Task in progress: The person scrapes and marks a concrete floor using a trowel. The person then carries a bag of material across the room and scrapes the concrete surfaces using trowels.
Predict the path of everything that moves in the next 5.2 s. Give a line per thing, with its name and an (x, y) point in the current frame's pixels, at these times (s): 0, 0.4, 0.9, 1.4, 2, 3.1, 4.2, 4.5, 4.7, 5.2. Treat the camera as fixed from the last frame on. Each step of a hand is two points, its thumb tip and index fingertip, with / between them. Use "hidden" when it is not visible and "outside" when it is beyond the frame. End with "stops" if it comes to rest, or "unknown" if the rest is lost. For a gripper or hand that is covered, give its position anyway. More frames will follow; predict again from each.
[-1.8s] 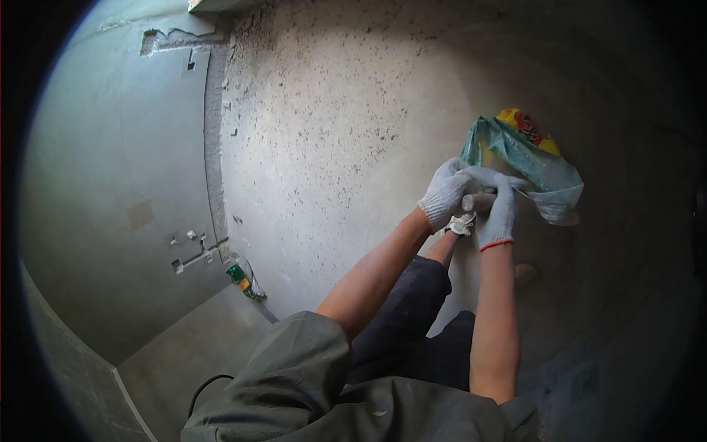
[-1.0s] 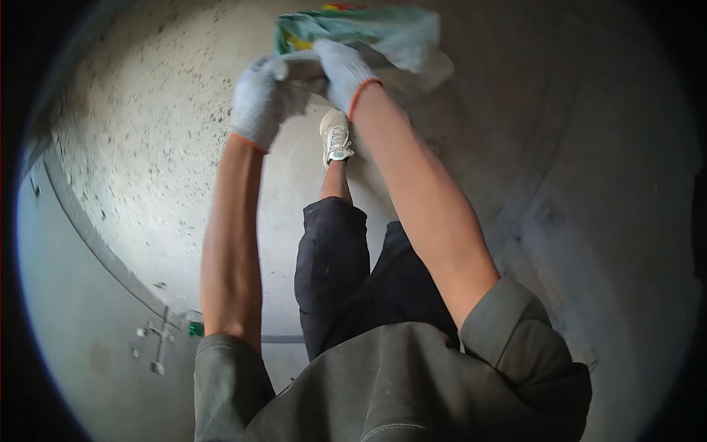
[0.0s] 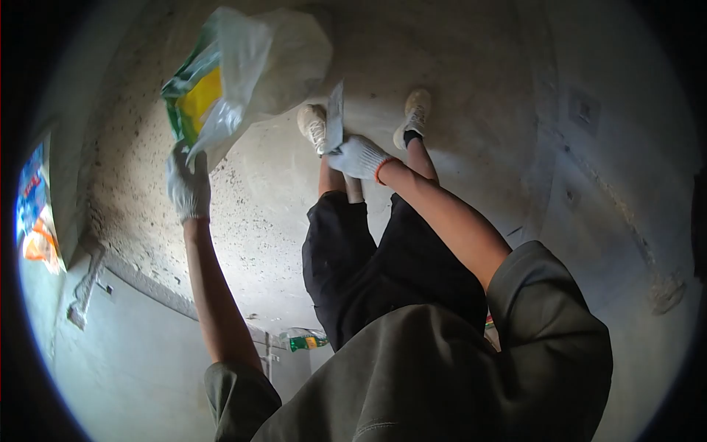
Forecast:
steel trowel with wooden handle: (337, 138) (458, 146) (475, 118) (518, 97) (499, 44) (483, 20) outside (438, 23) (439, 24) (426, 2)
left hand: (198, 153)/(185, 141) (347, 181)/(332, 148) (429, 169)/(424, 164) (473, 105)/(461, 108) (492, 107)/(489, 104) (489, 88)/(485, 86) (489, 72)/(486, 70) stops
right hand: (328, 158)/(332, 155) (451, 157)/(458, 149) (476, 132)/(476, 129) (513, 113)/(520, 108) (494, 49)/(501, 42) (485, 36)/(489, 26) outside (456, 39)/(449, 27) (457, 38)/(451, 26) (447, 12)/(436, 3)

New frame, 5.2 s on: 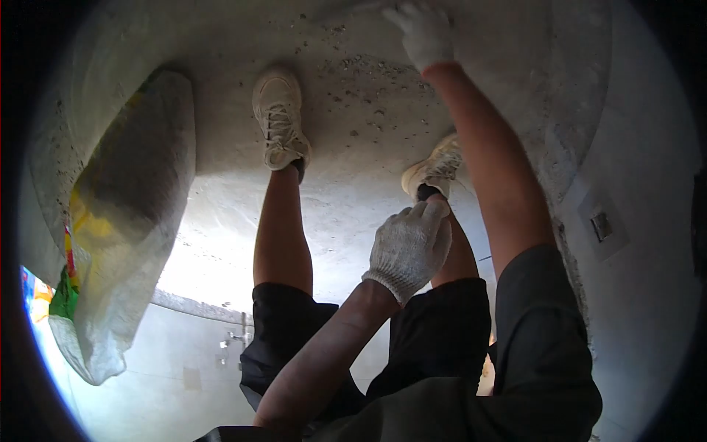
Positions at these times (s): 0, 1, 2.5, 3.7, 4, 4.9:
steel trowel with wooden handle: (365, 9) (347, 49) (287, 72) (347, 127) (444, 50) (469, 95)
left hand: (442, 224)/(440, 209) (391, 254)/(386, 243) (362, 254)/(358, 243) (357, 251)/(354, 240) (367, 248)/(363, 238) (354, 192)/(352, 180)
right hand: (408, 25)/(386, 8) (377, 72)/(368, 53) (284, 72)/(275, 62) (358, 100)/(345, 101) (452, 77)/(455, 60) (456, 108)/(465, 99)

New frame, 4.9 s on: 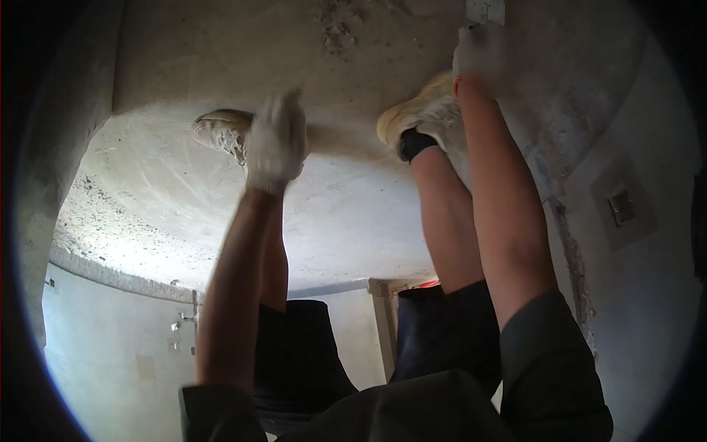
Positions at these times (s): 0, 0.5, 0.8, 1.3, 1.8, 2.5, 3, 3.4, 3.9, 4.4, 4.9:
white sack with yellow, red and green print: (64, 105) (64, 105) (64, 105) (64, 105) (64, 105) (64, 105) (64, 105) (65, 107) (53, 163) hidden (48, 131)
steel trowel with wooden handle: (484, 15) (404, 28) (450, 37) (346, 51) (341, 116) hidden hidden hidden hidden (514, 193) (490, 107)
left hand: (300, 111)/(299, 93) (340, 4)/outside outside (353, 9)/outside (340, 79)/(341, 52) unknown
right hand: (464, 28)/(476, 21) (391, 53)/(403, 38) (423, 62)/(438, 53) (330, 65)/(338, 55) (334, 139)/(338, 125) unknown

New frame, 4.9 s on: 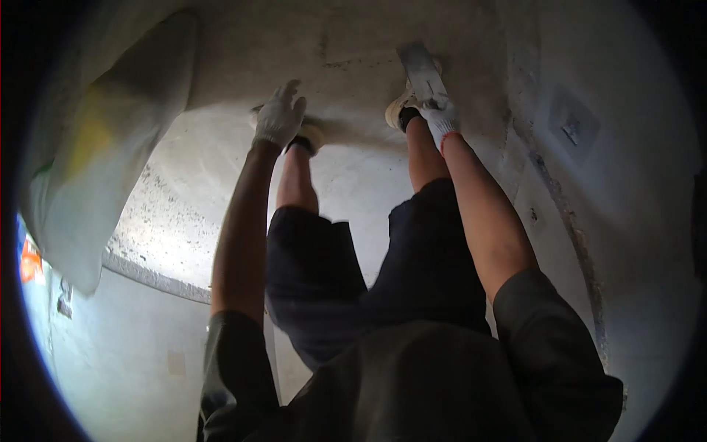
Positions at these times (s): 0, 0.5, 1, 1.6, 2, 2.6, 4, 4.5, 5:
steel trowel with wooden handle: (423, 77) hidden hidden (377, 77) (339, 92) (313, 148) hidden hidden hidden
left hand: (301, 99)/(291, 82) (342, 36)/(337, 21) (309, 90)/(299, 77) (318, 75)/(309, 59) (333, 71)/(330, 56) (307, 132)/(297, 113) (158, 334)/(159, 322) (232, 331)/(234, 325) (213, 341)/(213, 335)
right hand: (419, 107)/(422, 98) (424, 57)/(430, 51) (365, 37)/(364, 23) (368, 91)/(374, 82) (332, 103)/(335, 96) (310, 172)/(312, 163) unknown

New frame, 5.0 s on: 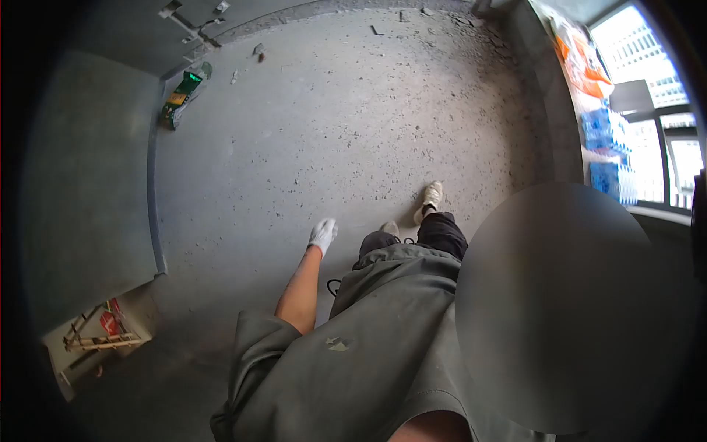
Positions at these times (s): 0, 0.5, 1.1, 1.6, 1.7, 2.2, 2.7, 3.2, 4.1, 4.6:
steel trowel with wooden handle: hidden hidden (432, 83) (380, 81) (370, 81) (300, 39) (247, 17) (224, 37) (185, 77) (138, 119)
left hand: (333, 219)/(335, 221) (321, 244)/(324, 246) (305, 203)/(312, 206) (241, 175)/(247, 176) (225, 163)/(231, 165) (222, 155)/(228, 155) (186, 125)/(196, 130) (163, 112)/(167, 115) (182, 68)/(185, 67) (195, 80)/(196, 79)
right hand: (475, 290)/(479, 286) (471, 232)/(475, 233) (441, 104)/(445, 96) (403, 118)/(412, 116) (380, 94)/(391, 92) (327, 58)/(339, 59) (251, 18)/(256, 17) (241, 41)/(249, 42) (175, 80)/(174, 86) (137, 118)/(133, 120)

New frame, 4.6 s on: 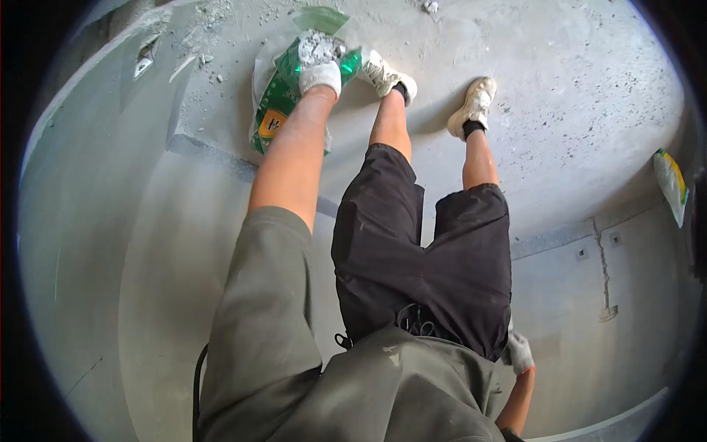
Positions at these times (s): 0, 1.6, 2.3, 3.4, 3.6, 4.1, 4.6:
steel trowel with wooden handle: (511, 329) (448, 305) (422, 322) (428, 325) (429, 327) (428, 322) (425, 314)
green and white sack with orange label: (296, 91) (291, 134) (286, 145) (284, 162) (290, 174) (283, 167) (277, 167)
left hand: (333, 74)/(322, 66) (295, 255)/(293, 243) (292, 258)/(286, 249) (285, 276)/(283, 269) (289, 274)/(289, 268) (290, 272)/(281, 265) (289, 258)/(276, 243)
right hand: (508, 330)/(505, 338) (442, 320)/(443, 317) (416, 330)/(416, 330) (419, 335)/(423, 337) (420, 338)/(424, 339) (418, 334)/(422, 333) (415, 328)/(417, 328)

